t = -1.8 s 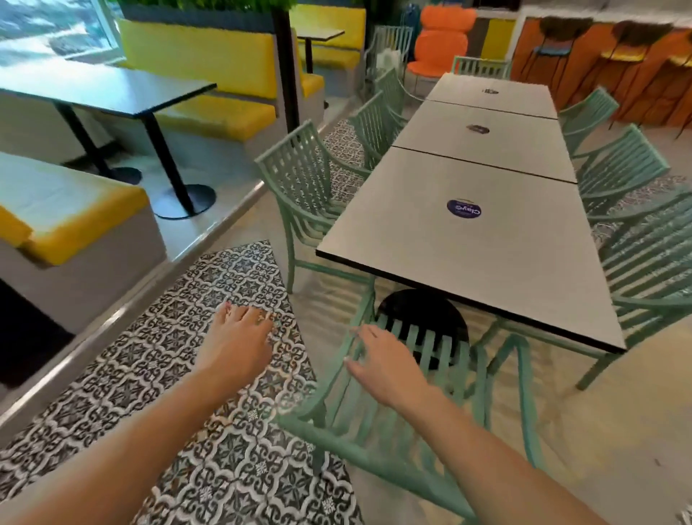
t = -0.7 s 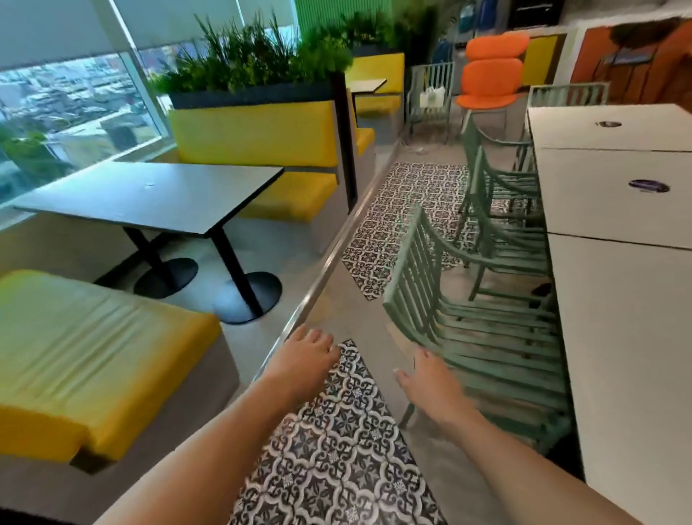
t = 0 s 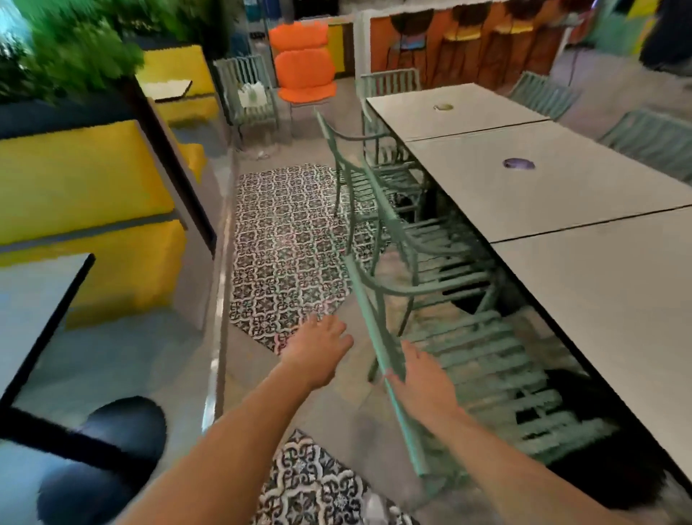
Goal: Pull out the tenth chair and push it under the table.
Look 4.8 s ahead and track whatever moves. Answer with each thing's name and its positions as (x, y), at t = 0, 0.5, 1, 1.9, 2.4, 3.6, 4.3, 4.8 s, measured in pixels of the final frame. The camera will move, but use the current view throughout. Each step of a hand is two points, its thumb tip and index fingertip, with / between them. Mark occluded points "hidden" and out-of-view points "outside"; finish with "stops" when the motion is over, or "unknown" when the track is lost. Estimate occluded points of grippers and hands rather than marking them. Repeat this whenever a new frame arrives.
green slatted armchair: (460, 379) (460, 379) (431, 366) (449, 391) (468, 418) (497, 412) (506, 415) (505, 413)
left hand: (329, 351)/(346, 331) (352, 282)/(370, 274) (374, 313)/(395, 310) (378, 350)/(386, 341) (405, 373)/(417, 362) (442, 306)/(431, 312) (450, 303)/(438, 312) (449, 302)/(437, 311)
right hand: (387, 368)/(407, 336) (388, 307)/(408, 295) (388, 350)/(413, 365) (396, 396)/(410, 422) (440, 452)/(460, 476) outside outside outside

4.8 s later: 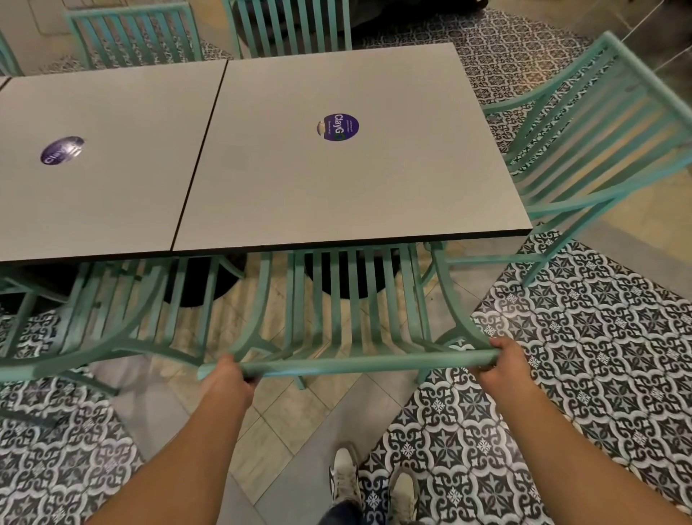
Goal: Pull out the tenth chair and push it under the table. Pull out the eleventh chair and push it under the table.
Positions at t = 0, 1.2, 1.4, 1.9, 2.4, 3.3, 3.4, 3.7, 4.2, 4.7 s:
green slatted armchair: (348, 319) (348, 321) (315, 132) stops
left hand: (235, 347)/(237, 363) (225, 347)/(186, 341) (286, 298)/(271, 276) (552, 233)/(541, 207) outside outside outside (682, 20)/(665, 20) outside outside
right hand: (482, 343)/(482, 339) (494, 337)/(503, 344) (500, 329)/(523, 325) outside outside outside outside outside outside outside

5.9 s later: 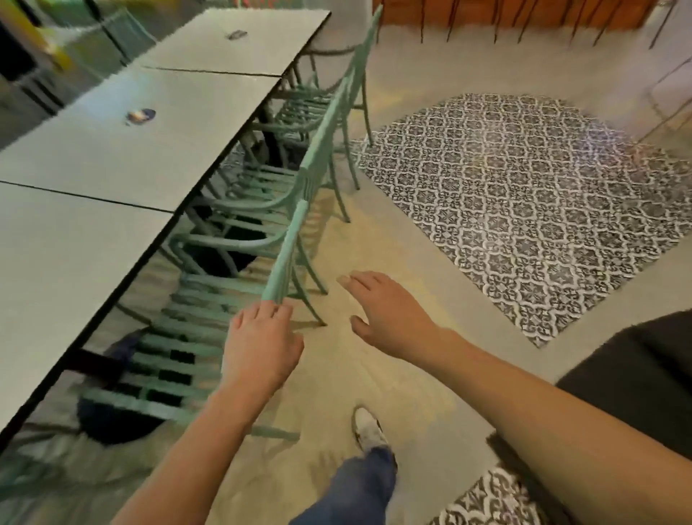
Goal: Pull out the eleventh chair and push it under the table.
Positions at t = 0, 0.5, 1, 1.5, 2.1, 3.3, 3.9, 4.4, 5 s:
green slatted armchair: (216, 319) (216, 319) (224, 336) (219, 355) (199, 384) (178, 386) (170, 393) stops
left hand: (298, 332)/(288, 306) (257, 287)/(234, 283) (257, 328)/(242, 336) (243, 353)/(236, 362) (196, 421)/(180, 442) (90, 504)/(106, 511) (65, 518)/(78, 518) (50, 523)/(62, 521) (48, 522)/outside
right hand: (352, 315)/(341, 275) (278, 254)/(253, 231) (276, 245)/(268, 248) (269, 267)/(260, 269) (235, 293)/(230, 280) (211, 278)/(220, 271) (194, 292)/(207, 289) stops

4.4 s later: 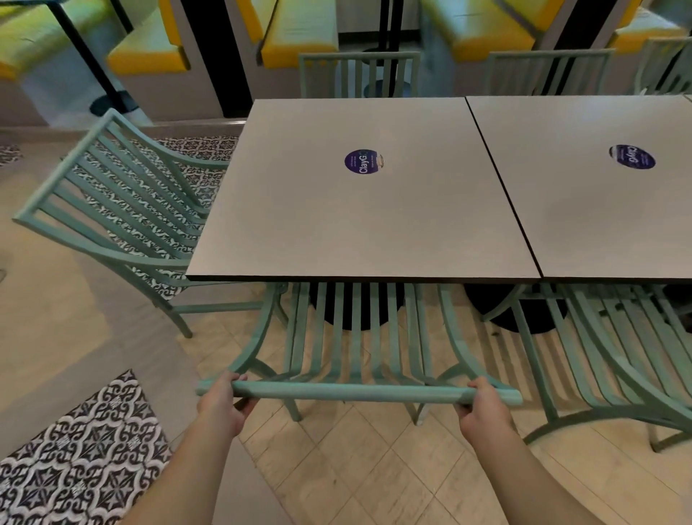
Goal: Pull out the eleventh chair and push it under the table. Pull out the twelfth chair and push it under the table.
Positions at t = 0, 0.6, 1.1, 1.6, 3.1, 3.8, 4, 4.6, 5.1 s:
green slatted armchair: (357, 344) (355, 342) (357, 340) (464, 349) stops
green slatted armchair: (627, 352) (627, 352) (627, 352) (627, 352) (627, 352) (639, 371) (640, 370) (631, 371) (647, 371)
left hand: (244, 370)/(247, 376) (245, 369)/(243, 375) (246, 365)/(238, 376) (320, 398)/(312, 409) outside outside outside outside outside
right hand: (465, 380)/(474, 385) (466, 378)/(477, 384) (466, 377)/(475, 382) (500, 396)/(495, 395) outside outside outside outside outside

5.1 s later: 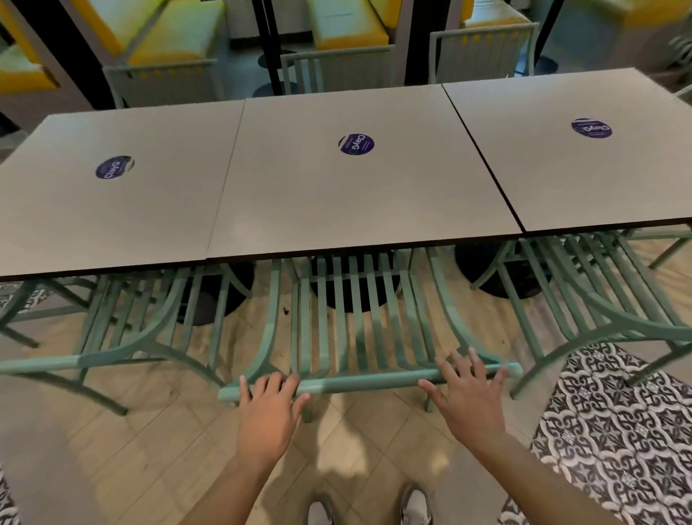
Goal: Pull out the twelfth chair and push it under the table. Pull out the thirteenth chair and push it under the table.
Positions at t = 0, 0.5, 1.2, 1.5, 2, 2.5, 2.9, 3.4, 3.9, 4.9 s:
green slatted armchair: (362, 333) (363, 325) (366, 319) (366, 319) (367, 318) (367, 317) (367, 318) (362, 299) stops
left hand: (304, 393)/(296, 385) (308, 369)/(300, 366) (316, 345)/(301, 347) (317, 344)/(302, 346) (320, 342)/(303, 345) (306, 347)/(301, 343) (306, 346)/(301, 344) (321, 339)/(315, 331) (509, 375)/(503, 356) outside
right hand: (424, 377)/(437, 374) (422, 353)/(434, 351) (424, 337)/(442, 337) (423, 337)/(441, 335) (426, 335)/(447, 335) (432, 334)/(441, 334) (431, 333)/(442, 333) (444, 340)/(451, 325) (648, 443)/(667, 423) outside

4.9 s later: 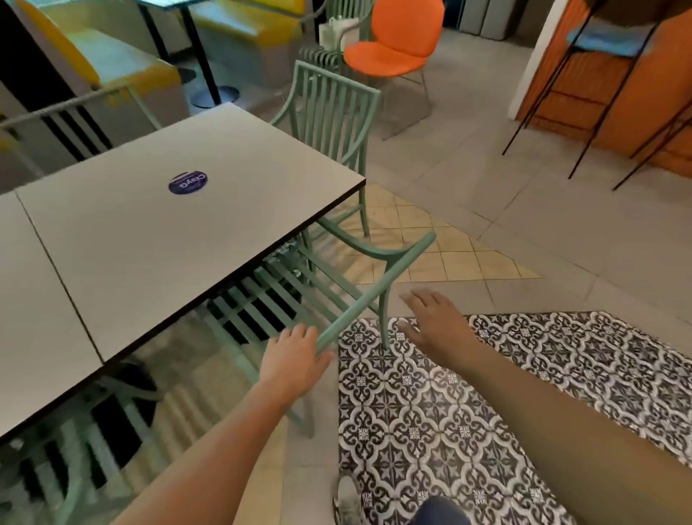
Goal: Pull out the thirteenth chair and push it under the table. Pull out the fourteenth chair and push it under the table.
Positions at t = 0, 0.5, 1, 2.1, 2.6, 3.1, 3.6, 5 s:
green slatted armchair: (314, 292) (314, 292) (300, 316) (301, 339) (284, 323) (284, 323) (284, 323) hidden
left hand: (333, 346)/(317, 327) (337, 335)/(315, 336) (328, 337)/(314, 347) (329, 388)/(318, 401) (355, 322)/(338, 317) (449, 197)/(431, 192) (443, 125)/(427, 123) (342, 66)/(331, 73)
right hand: (398, 320)/(401, 291) (389, 288)/(379, 269) (388, 281)/(383, 277) (394, 322)/(387, 311) (437, 275)/(430, 257) (513, 186)/(506, 172) (489, 119)/(483, 108) (341, 51)/(327, 50)

